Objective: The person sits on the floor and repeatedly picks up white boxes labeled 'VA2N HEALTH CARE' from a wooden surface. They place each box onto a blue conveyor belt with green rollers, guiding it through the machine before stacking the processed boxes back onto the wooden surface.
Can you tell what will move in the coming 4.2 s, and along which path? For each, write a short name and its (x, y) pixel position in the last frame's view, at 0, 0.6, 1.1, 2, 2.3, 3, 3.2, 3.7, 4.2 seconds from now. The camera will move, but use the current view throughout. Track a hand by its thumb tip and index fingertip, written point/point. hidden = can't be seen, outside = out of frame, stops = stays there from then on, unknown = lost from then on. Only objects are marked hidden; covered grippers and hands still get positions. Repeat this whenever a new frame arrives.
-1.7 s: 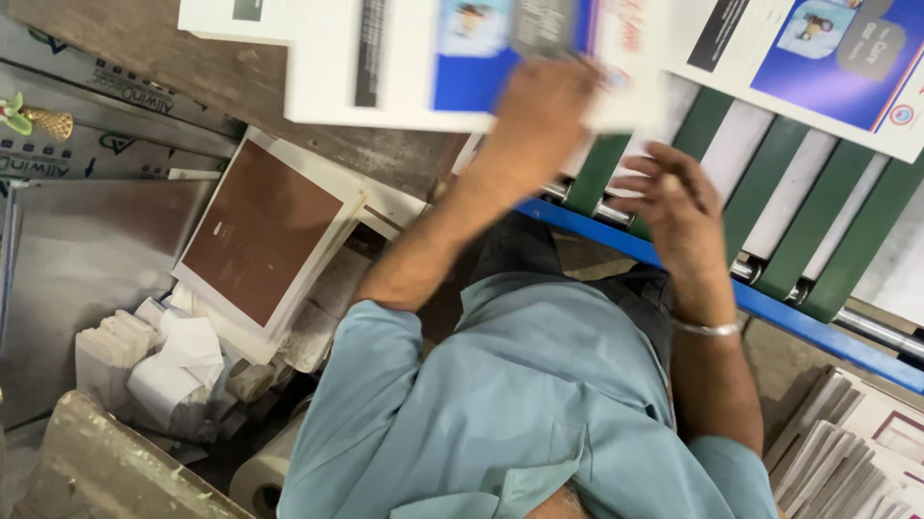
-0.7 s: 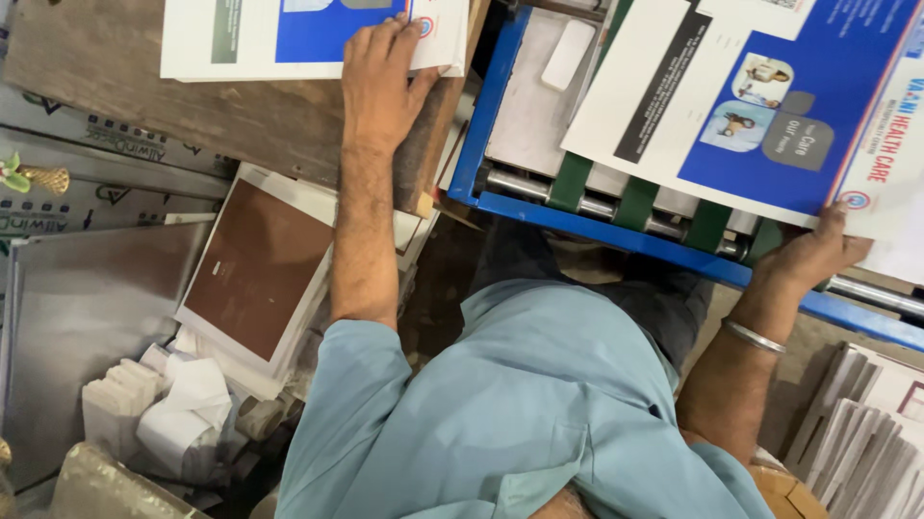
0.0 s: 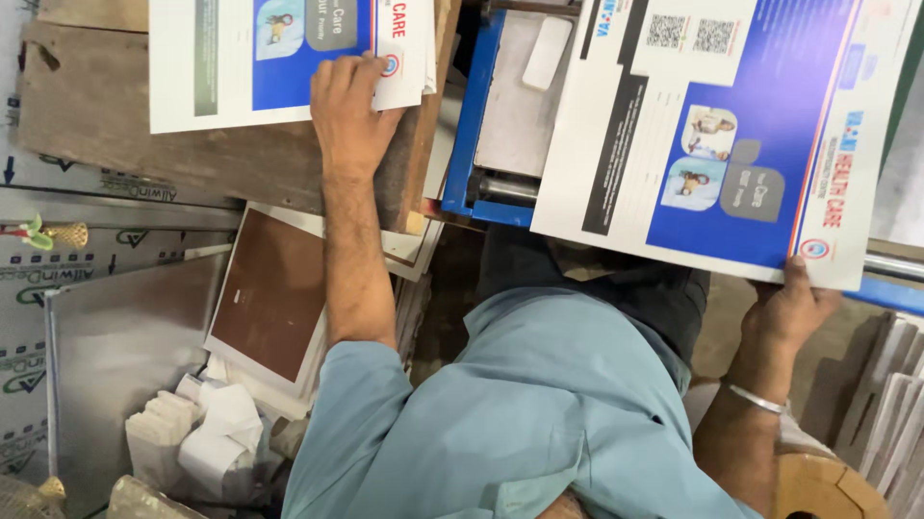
printed health care sheet: (729, 115) (771, 87) (852, 7) (852, 7) (852, 7) hidden hidden hidden hidden
printed health care sheet: (289, 50) (289, 50) (289, 50) outside (290, 23) (730, 50) (748, 52) (732, 86) (750, 54)
left hand: (407, 96)/(386, 63) (415, 93)/(387, 62) (413, 101)/(384, 64) (378, 88)/(366, 52) (400, 80)/(402, 34) (413, 84)/(399, 50) (400, 81)/(393, 60) (420, 93)/(393, 68) (437, 102)/(396, 56)
right hand: (796, 255)/(816, 233) (799, 193)/(795, 179) (743, 222)/(741, 211) (730, 201)/(722, 188) (663, 162)/(648, 142) (863, 141)/(879, 119) (877, 168)/(894, 147) (822, 211)/(843, 195) (830, 142)/(838, 128)

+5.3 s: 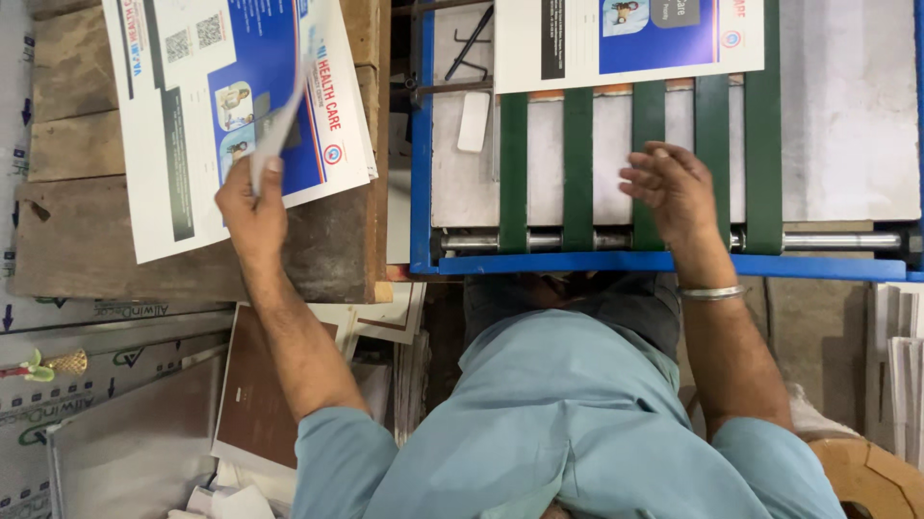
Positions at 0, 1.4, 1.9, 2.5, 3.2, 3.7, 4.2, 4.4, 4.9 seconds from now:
printed health care sheet: (282, 101) (630, 110) (618, 104) (607, 70) (551, 74) (551, 74) hidden hidden hidden
printed health care sheet: (209, 115) (209, 115) (209, 115) (209, 115) (233, 190) (513, 123) (637, 99) (642, 92) (638, 123)
left hand: (287, 166)/(279, 151) (360, 185)/(336, 155) (370, 185)/(335, 156) (367, 188)/(329, 160) (335, 170)/(324, 141) (441, 200)/(405, 142) unknown
right hand: (657, 150)/(643, 144) (758, 196)/(778, 177) (736, 183)/(756, 168) (717, 128)/(700, 125) (605, 163)/(588, 154) (643, 147)/(636, 109) (782, 160)/(782, 144) (778, 164)/(796, 150) (746, 226)/(759, 200)

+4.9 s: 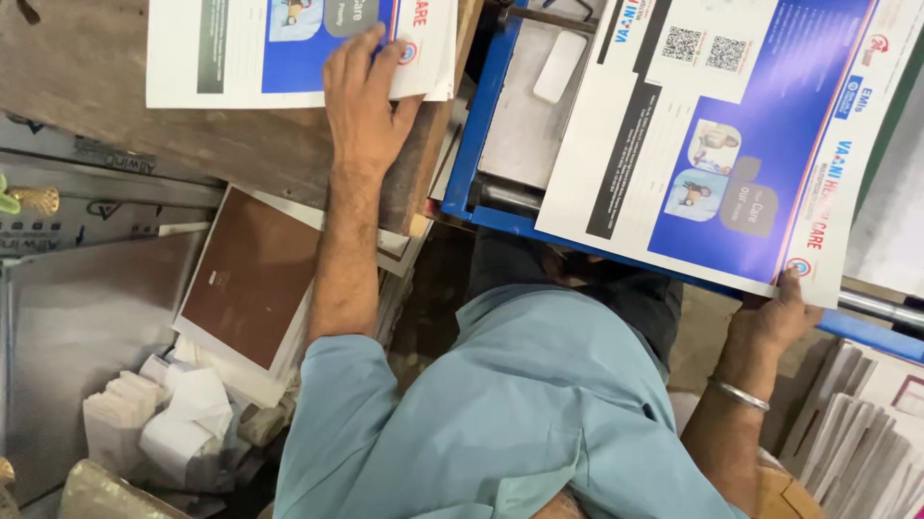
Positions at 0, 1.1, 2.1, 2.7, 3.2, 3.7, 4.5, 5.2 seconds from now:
printed health care sheet: (729, 130) (744, 59) (744, 59) hidden hidden hidden hidden hidden
printed health care sheet: (289, 46) (289, 46) (649, 96) (729, 94) (720, 138) (744, 105) (774, 46) (774, 46)
printed health care sheet: hidden hidden (289, 51) (289, 51) (289, 51) (289, 51) (289, 51) (490, 81)
left hand: (421, 95)/(404, 49) (413, 94)/(388, 50) (461, 129)/(431, 64) (414, 110)/(402, 74) (414, 100)/(393, 59) (428, 106)/(398, 58) (403, 107)/(390, 64) (565, 206)/(572, 137)
right hand: (790, 268)/(812, 247) (799, 202)/(782, 195) (784, 180)/(808, 148) (846, 220)/(868, 195) (790, 275)/(808, 255) (810, 221)/(828, 207) (793, 212)/(785, 204) (632, 159)/(636, 125)

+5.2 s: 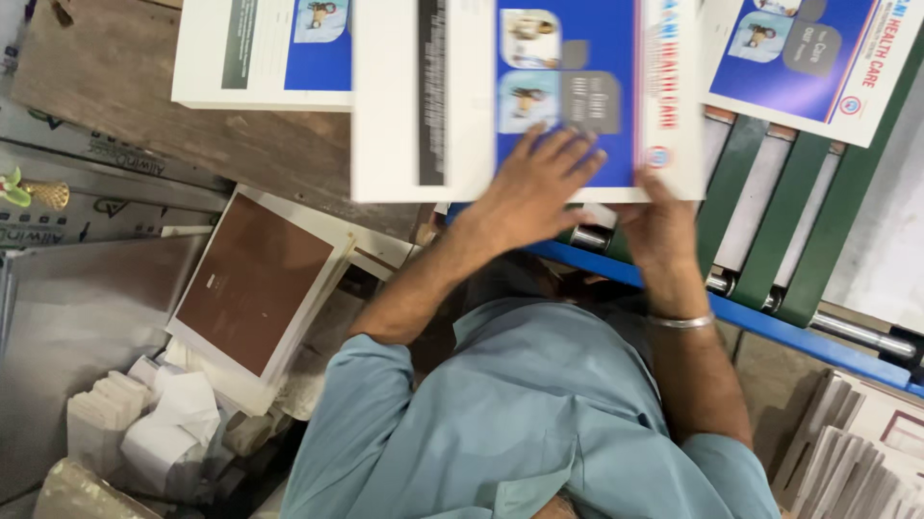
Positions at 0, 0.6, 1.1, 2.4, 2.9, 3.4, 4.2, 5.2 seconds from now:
printed health care sheet: (527, 87) (757, 102) (754, 126) (753, 89) (766, 75) (766, 75) hidden hidden
printed health care sheet: (274, 50) (274, 50) (274, 50) (274, 50) (274, 50) (274, 50) (492, 30) (755, 156)
left hand: (582, 214)/(593, 149) (445, 114)/(434, 69) (436, 103)/(430, 65) (435, 94)/(412, 53) (424, 93)/(408, 50) (423, 84)/(408, 43) (483, 90)/(482, 49) (430, 87)/(427, 57)
right hand: (649, 173)/(653, 142) (845, 229)/(859, 208) (819, 256)/(840, 242) (805, 207)/(797, 194) (749, 253)/(744, 243) (713, 275)/(704, 264) (643, 218)/(630, 189) (820, 256)/(835, 235)

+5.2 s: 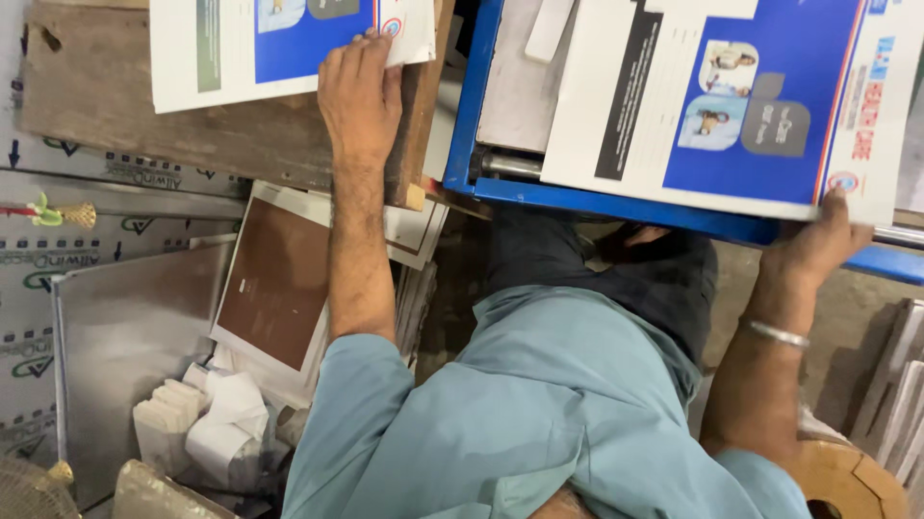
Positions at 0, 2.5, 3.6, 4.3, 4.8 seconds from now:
printed health care sheet: (289, 43) (704, 100) (741, 68) (751, 22) (751, 22)
left hand: (394, 67)/(384, 37) (412, 88)/(391, 55) (437, 82)/(402, 42) (427, 94)/(400, 49) (420, 92)/(385, 44)
right hand: (832, 186)/(849, 160) (847, 209)/(864, 183) (855, 150)/(843, 132) (786, 199)/(772, 190) (740, 193)/(729, 183)

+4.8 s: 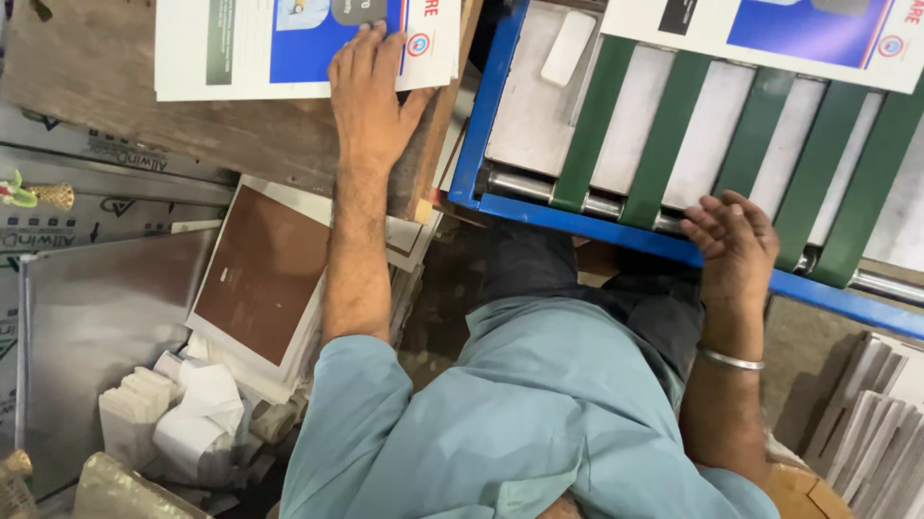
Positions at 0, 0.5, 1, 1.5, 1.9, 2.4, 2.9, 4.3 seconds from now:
printed health care sheet: (303, 43) (338, 30) (670, 96) (747, 133) (748, 104) (759, 69) (759, 69) hidden
printed health care sheet: hidden (320, 27) (320, 27) (320, 27) (320, 27) (320, 27) (320, 27) outside
left hand: (432, 87)/(400, 36) (421, 75)/(418, 26) (498, 134)/(473, 63) (434, 78)/(421, 32) (435, 78)/(426, 42) (435, 84)/(424, 39) (440, 83)/(413, 39) (373, 13)/(370, 4)
right hand: (735, 208)/(726, 197) (661, 200)/(648, 173) (818, 170)/(830, 146) (833, 276)/(839, 258) (843, 223)/(846, 209) (785, 232)/(785, 222) (765, 243)/(766, 233) (696, 207)/(686, 188)

